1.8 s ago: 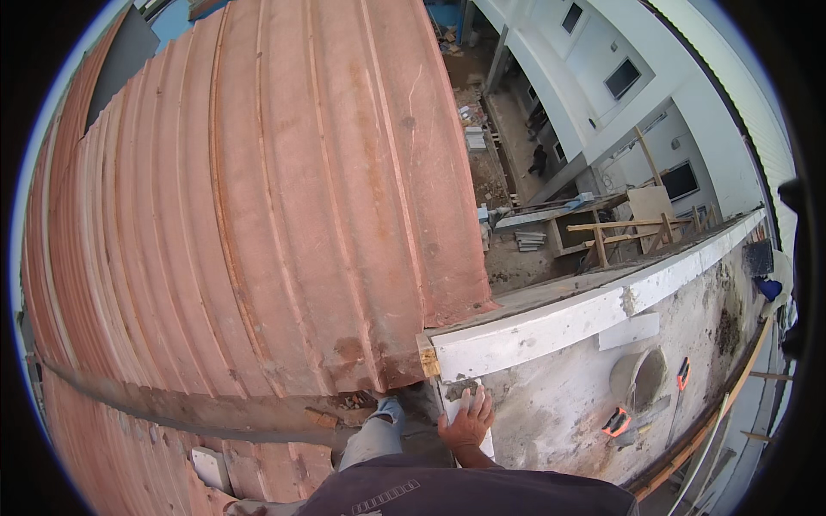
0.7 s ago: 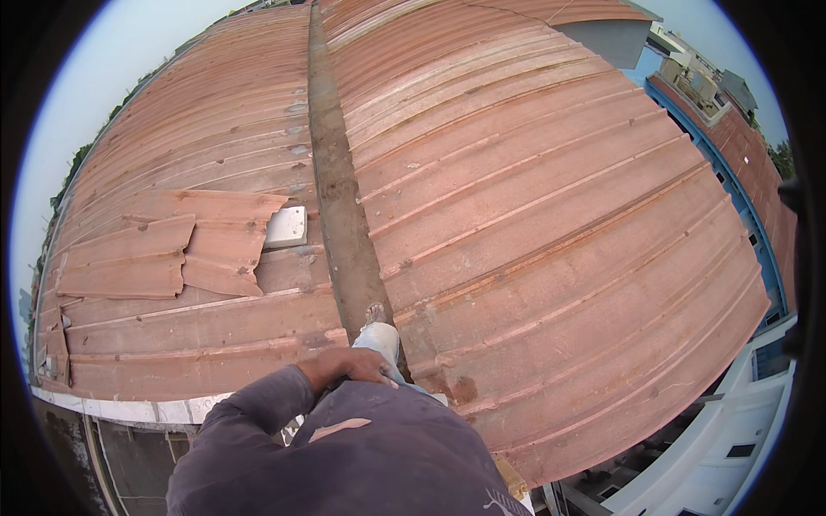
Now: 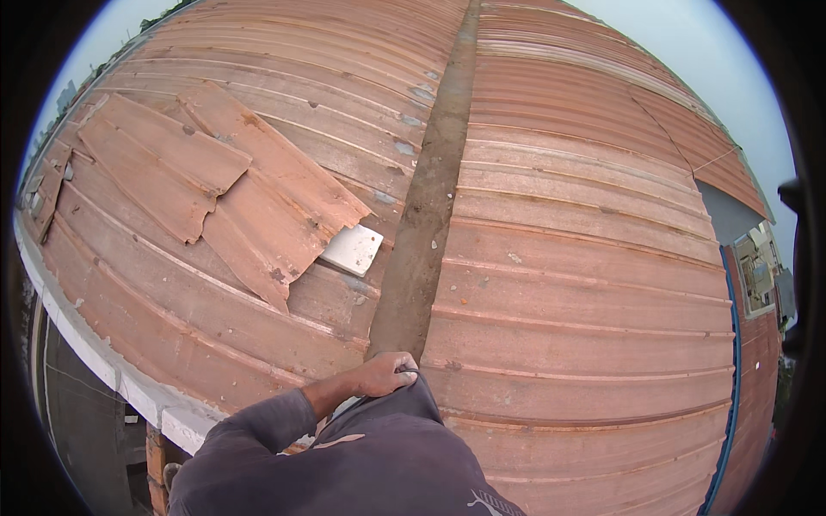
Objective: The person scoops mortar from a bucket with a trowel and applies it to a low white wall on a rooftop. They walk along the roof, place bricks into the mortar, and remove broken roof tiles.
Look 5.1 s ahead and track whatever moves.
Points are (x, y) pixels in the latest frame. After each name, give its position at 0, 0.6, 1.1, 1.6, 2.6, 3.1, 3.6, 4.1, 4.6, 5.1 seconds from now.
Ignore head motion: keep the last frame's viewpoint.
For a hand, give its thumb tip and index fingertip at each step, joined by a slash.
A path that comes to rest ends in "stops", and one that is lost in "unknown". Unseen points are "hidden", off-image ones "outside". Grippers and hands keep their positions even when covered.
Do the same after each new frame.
mortar-stained brick piece: hidden hidden hidden hidden (354, 457) (354, 457) (354, 457) (352, 453) (370, 501) (364, 506)
left hand: (412, 380)/(413, 375) (307, 360)/(299, 368) (306, 361)/(299, 332) (529, 305)/(430, 243) (446, 483)/(431, 466) (379, 448)/(392, 443) (355, 441)/(369, 448) (344, 432)/(366, 441) (353, 496)/(374, 487) (377, 444)/(390, 441)
right hand: (450, 452)/(457, 447) (433, 280)/(431, 271) (373, 139)/(358, 146) (325, 247)/(326, 245) (286, 386)/(283, 381) outside outside outside outside outside

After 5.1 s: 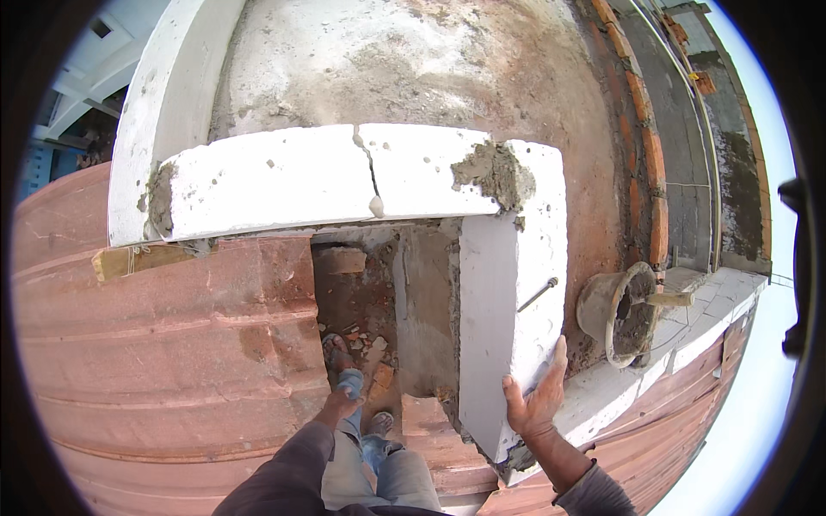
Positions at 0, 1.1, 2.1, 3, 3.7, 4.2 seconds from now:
mortar bucket with wire handle: (617, 313) (624, 309) outside (272, 510) (278, 478) (289, 488)
wooden-handled trowel: (656, 299) (656, 299) (656, 299) (297, 354) (391, 226) (311, 221)
left hand: (366, 400)/(347, 390) (305, 466)/(281, 436) outside outside outside outside
right hand: (506, 380)/(568, 340) (634, 310)/(632, 311) unknown

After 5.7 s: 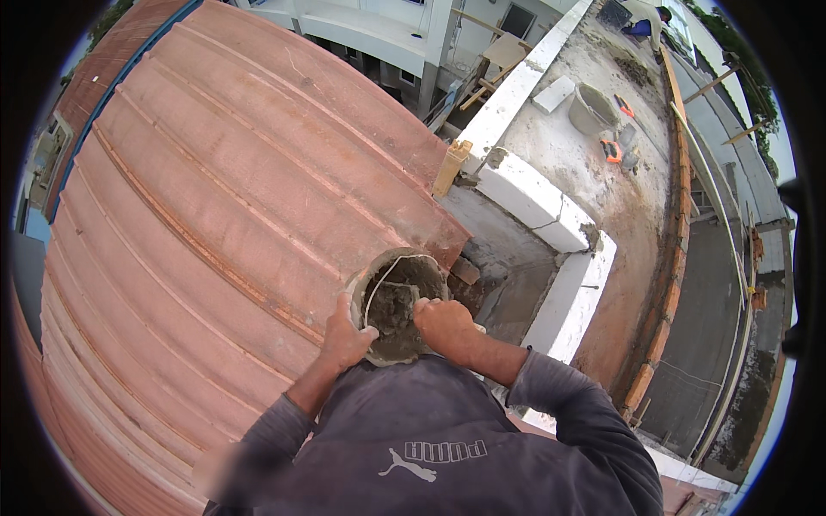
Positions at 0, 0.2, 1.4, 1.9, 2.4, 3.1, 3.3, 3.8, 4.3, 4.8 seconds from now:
mortar bucket with wire handle: (398, 304) (398, 306) (406, 309) (401, 313) (414, 315) (401, 310) (395, 313) (381, 316) (360, 303) (347, 301)
wooden-handled trowel: (407, 304) (412, 317) (470, 310) (429, 322) (434, 345) (482, 314) (526, 300) (562, 291) (537, 269) (545, 265)
left hand: (373, 330)/(352, 300) (373, 333)/(356, 299) (391, 336)/(375, 302) (379, 338)/(363, 304) (394, 340)/(383, 304) (370, 331)/(356, 311) (365, 334)/(350, 316) (357, 342)/(340, 327) (332, 328)/(314, 312) (317, 328)/(298, 316)
right hand: (423, 322)/(433, 314) (427, 336)/(440, 337) (483, 330)/(498, 333) (439, 343)/(450, 334) (440, 355)/(451, 348) (499, 349)/(511, 342) (554, 318)/(554, 327) (557, 309)/(558, 313) (527, 262)/(523, 266) (534, 260)/(529, 263)

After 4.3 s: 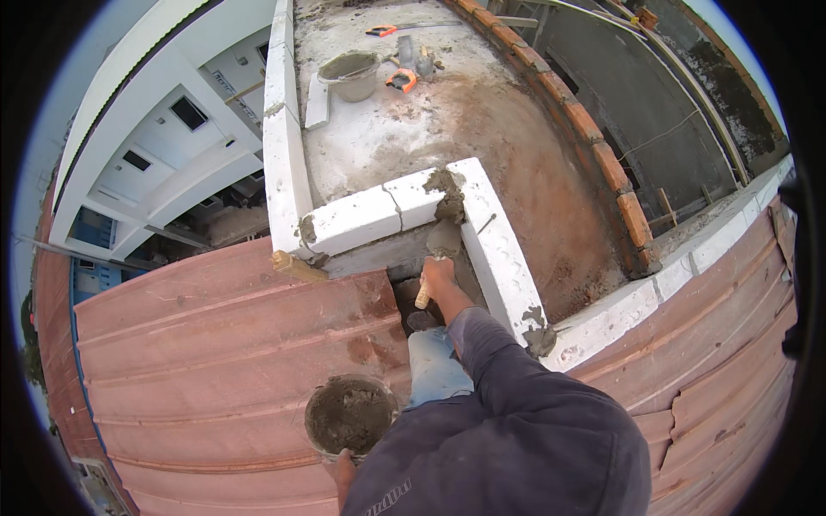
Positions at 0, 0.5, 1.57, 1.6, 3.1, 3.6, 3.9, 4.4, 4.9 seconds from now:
mortar bucket with wire handle: (351, 417) (347, 419) (350, 375) (350, 373) (342, 361) (384, 308) (399, 286) (374, 330) (373, 361)
wooden-handled trowel: (440, 252) (438, 246) (464, 200) (462, 199) (466, 202) (446, 192) (404, 261) (434, 255) (424, 230)
left hand: (349, 452)/(332, 450) (347, 456)/(332, 457) (352, 414)/(336, 416) (352, 411)/(336, 412) (342, 391)/(342, 388) (373, 332)/(368, 333) (386, 315)/(386, 313) (362, 360)/(358, 360) (364, 389)/(361, 389)
right hand: (426, 258)/(428, 263) (424, 256)/(425, 260) (472, 206)/(482, 222) (467, 209)/(477, 225) (481, 218)/(493, 226) (463, 200)/(473, 203) (436, 274)/(448, 267) (425, 256)/(424, 259) (405, 221)/(400, 226)

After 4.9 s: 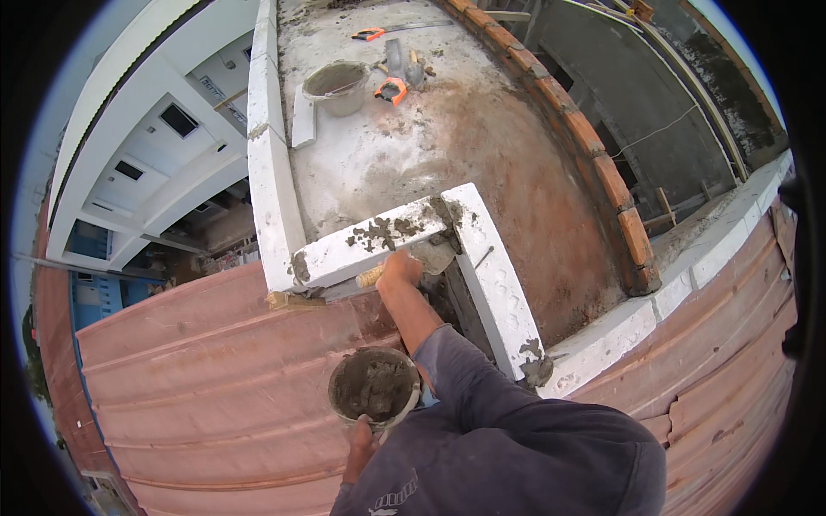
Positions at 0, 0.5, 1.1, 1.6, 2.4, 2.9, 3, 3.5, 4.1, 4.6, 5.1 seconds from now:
mortar bucket with wire handle: (374, 388) (392, 397) (452, 446) (493, 469) (494, 483) (490, 485) (486, 479) (419, 468) (411, 474) (466, 487) (457, 474)
wooden-handled trowel: (419, 261) (448, 366) (470, 425) (497, 464) (495, 479) (488, 488) (490, 491) (468, 491) (532, 448) (482, 468) (476, 474)
left hand: (367, 417)/(365, 415) (380, 422)/(363, 416) (432, 467)/(416, 447) (472, 490)/(457, 472) (476, 501)/(460, 486) (475, 501)/(459, 489) (469, 501)/(450, 489) (423, 490)/(406, 485) (412, 497)/(390, 494) (456, 505)/(437, 494) (442, 499)/(424, 491)
right hand: (400, 253)/(395, 257) (451, 409)/(457, 403) (486, 449)/(487, 444) (516, 476)/(526, 469) (514, 489)/(522, 480) (500, 501)/(502, 493) (508, 507)/(507, 497) (502, 510)/(509, 500) (553, 471)/(557, 464) (505, 482)/(500, 471) (504, 490)/(504, 477)

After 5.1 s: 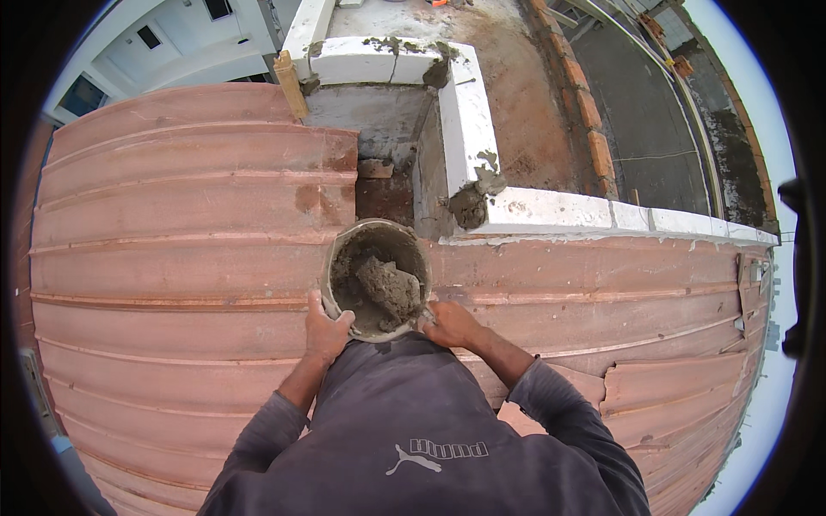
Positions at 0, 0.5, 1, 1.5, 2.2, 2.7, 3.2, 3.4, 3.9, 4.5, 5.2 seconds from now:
mortar bucket with wire handle: (376, 280) (357, 278) (347, 276) (347, 273) (362, 272) (346, 267) (343, 270) (337, 273) (347, 271) (381, 263) (437, 308)
wooden-handled trowel: (398, 293) (431, 233) (456, 250) (483, 216) (496, 211) (453, 268) (486, 243) (514, 272) (467, 220) (493, 260) (458, 308)
left hand: (348, 312)/(330, 295) (336, 309)/(314, 296) (328, 311)/(307, 298) (325, 308)/(304, 295) (332, 298)/(317, 280) (317, 296)/(301, 276) (315, 299)/(298, 280) (309, 305)/(292, 286) (316, 296)/(301, 278) (345, 274)/(338, 249) (410, 325)/(408, 289)
right hand: (426, 328)/(430, 314) (462, 243)/(465, 256) (471, 266)/(475, 273) (505, 228)/(506, 238) (511, 241)/(515, 240) (457, 301)/(467, 298) (499, 274)/(509, 278) (504, 302)/(514, 304) (452, 249)/(459, 254) (476, 307)/(485, 310) (461, 335)/(464, 330)

